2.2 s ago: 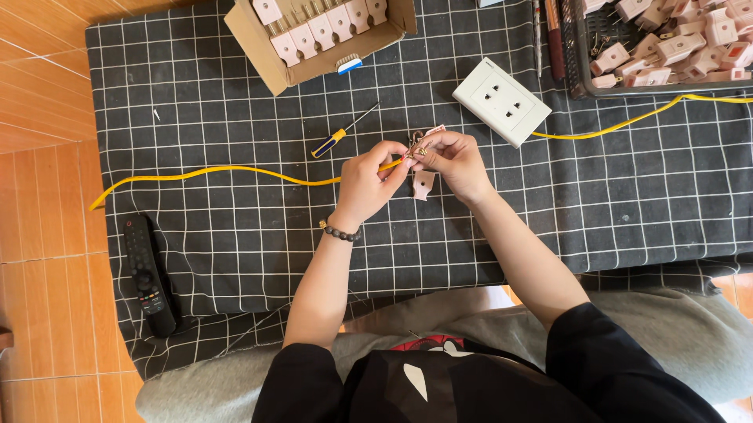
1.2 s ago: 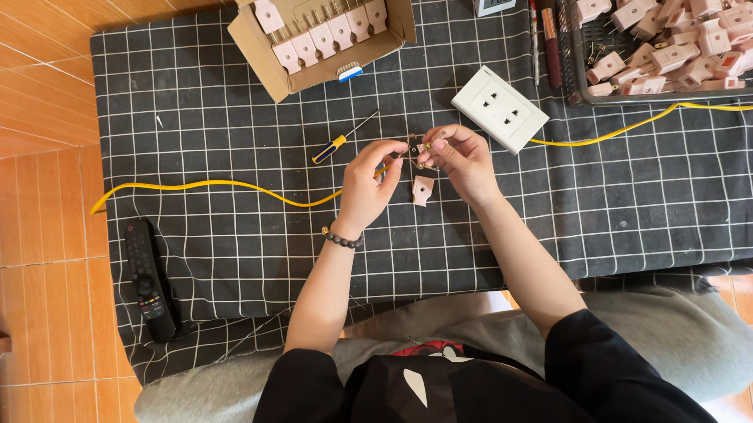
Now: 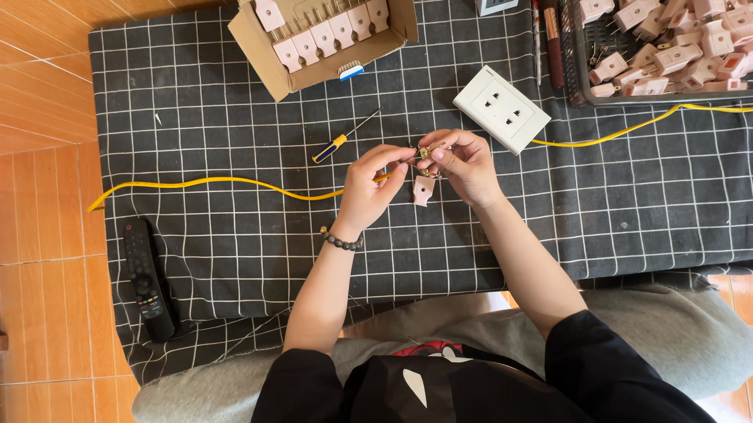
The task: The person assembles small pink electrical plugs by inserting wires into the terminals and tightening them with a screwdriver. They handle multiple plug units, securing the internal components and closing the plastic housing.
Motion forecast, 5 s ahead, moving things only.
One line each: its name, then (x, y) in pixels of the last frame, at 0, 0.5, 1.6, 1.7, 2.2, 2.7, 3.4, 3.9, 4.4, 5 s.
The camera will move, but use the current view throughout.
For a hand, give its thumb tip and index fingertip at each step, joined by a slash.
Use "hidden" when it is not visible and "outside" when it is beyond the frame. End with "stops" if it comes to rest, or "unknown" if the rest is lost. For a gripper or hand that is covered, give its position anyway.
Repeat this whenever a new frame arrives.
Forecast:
yellow-handled screwdriver: (339, 141) (339, 141) (339, 141) (339, 141) (339, 141) (339, 141) (358, 144) (360, 159) stops
left hand: (405, 164)/(415, 152) (404, 162)/(412, 148) (403, 165)/(412, 148) (403, 165)/(411, 147) (405, 168)/(415, 153) (405, 170)/(419, 160) (338, 136)/(348, 126) (360, 151)/(360, 152) (349, 145)/(353, 163) (348, 145)/(353, 160)

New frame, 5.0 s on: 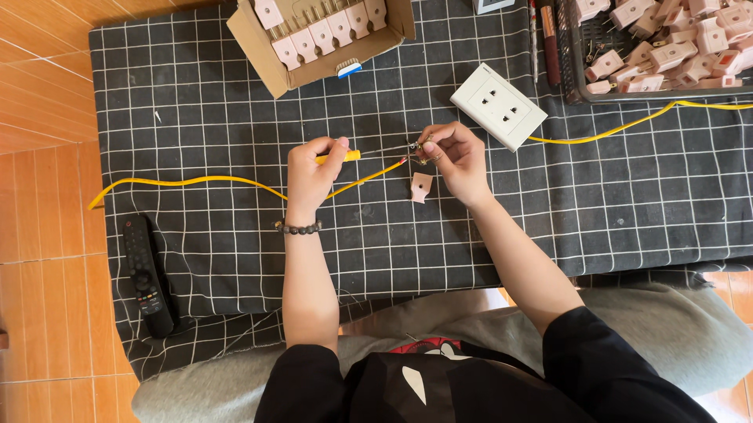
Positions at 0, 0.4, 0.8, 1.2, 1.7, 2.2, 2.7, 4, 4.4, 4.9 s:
yellow-handled screwdriver: (352, 155) (354, 155) (356, 155) (355, 153) (354, 153) (358, 157) (359, 153) (363, 156) (334, 125) (325, 137)
left hand: (346, 140)/(351, 155) (351, 143)/(354, 150) (354, 150)/(359, 155) (357, 147)/(358, 150) (358, 149)/(357, 148) (359, 153)/(362, 149) (353, 148)/(360, 135) (357, 150)/(366, 138) (328, 127)/(328, 117) (312, 134)/(306, 124)

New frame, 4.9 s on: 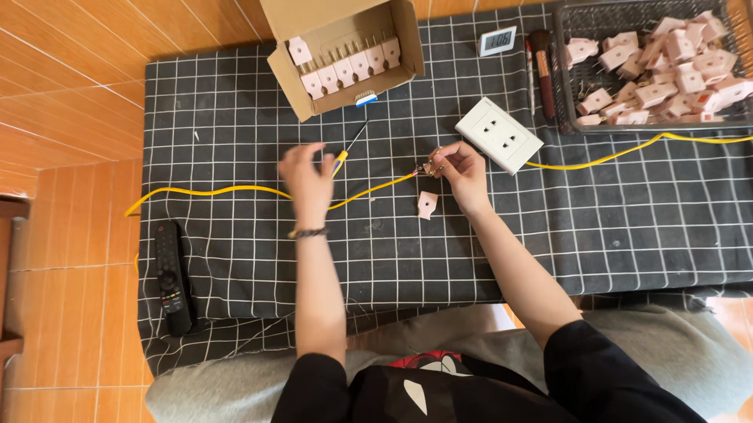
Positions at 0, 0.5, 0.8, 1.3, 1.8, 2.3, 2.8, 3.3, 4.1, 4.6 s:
yellow cable: (271, 190) (270, 197) (267, 196) (270, 189) (278, 188) (280, 188) (281, 191) (279, 194) (277, 214) (278, 216)
pink plug body: (429, 168) (429, 168) (429, 168) (436, 163) (440, 156) (449, 150) (449, 150) (435, 155) (415, 181) (413, 185)
brass plug prong: (433, 161) (430, 167) (429, 167) (411, 132) (429, 139) (433, 143) (431, 140) (429, 146) hidden hidden
left hand: (329, 155)/(325, 146) (186, 291)/(161, 284) (357, 209)/(356, 194) (396, 161)/(398, 151) (411, 171)/(414, 163) (413, 174)/(417, 163) (414, 175)/(421, 171) (409, 173)/(409, 168) (404, 178)/(410, 175) (405, 182)/(410, 175)
right hand: (434, 154)/(436, 155) (433, 162)/(434, 163) (433, 161)/(434, 158) (441, 162)/(447, 142) (428, 164)/(434, 142) (444, 149)/(441, 139) (430, 158)/(435, 139) (430, 158)/(419, 149) (405, 193)/(402, 194) (403, 195)/(409, 202)

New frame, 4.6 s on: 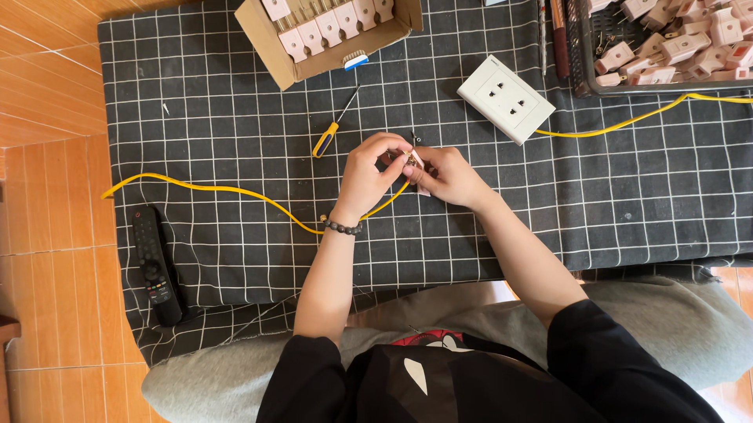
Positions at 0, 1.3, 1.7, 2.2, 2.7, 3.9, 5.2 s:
yellow cable: (266, 199) (272, 190) (274, 200) (278, 205) (276, 206) (274, 198) (284, 207)
pink plug body: (414, 159) (424, 148) (417, 165) (412, 170) (411, 174) (428, 138) (428, 146)
pink plug cover: (424, 190) (424, 190) (424, 190) (424, 190) (424, 190) (424, 190) (423, 146)
brass plug prong: hidden (414, 135) (408, 153) (403, 162) (399, 168) (421, 129) hidden
left hand: (406, 155)/(412, 148) (397, 143)/(402, 126) (399, 150)/(411, 150) (400, 160)/(406, 156) (394, 155)/(402, 160) (423, 153)/(418, 124) (430, 163)/(426, 145)
right hand: (403, 170)/(411, 178) (430, 132)/(411, 142) (418, 149)/(406, 163) (409, 158)/(403, 179) (404, 169)/(403, 190) (424, 133)/(412, 132) (421, 143)/(410, 138)

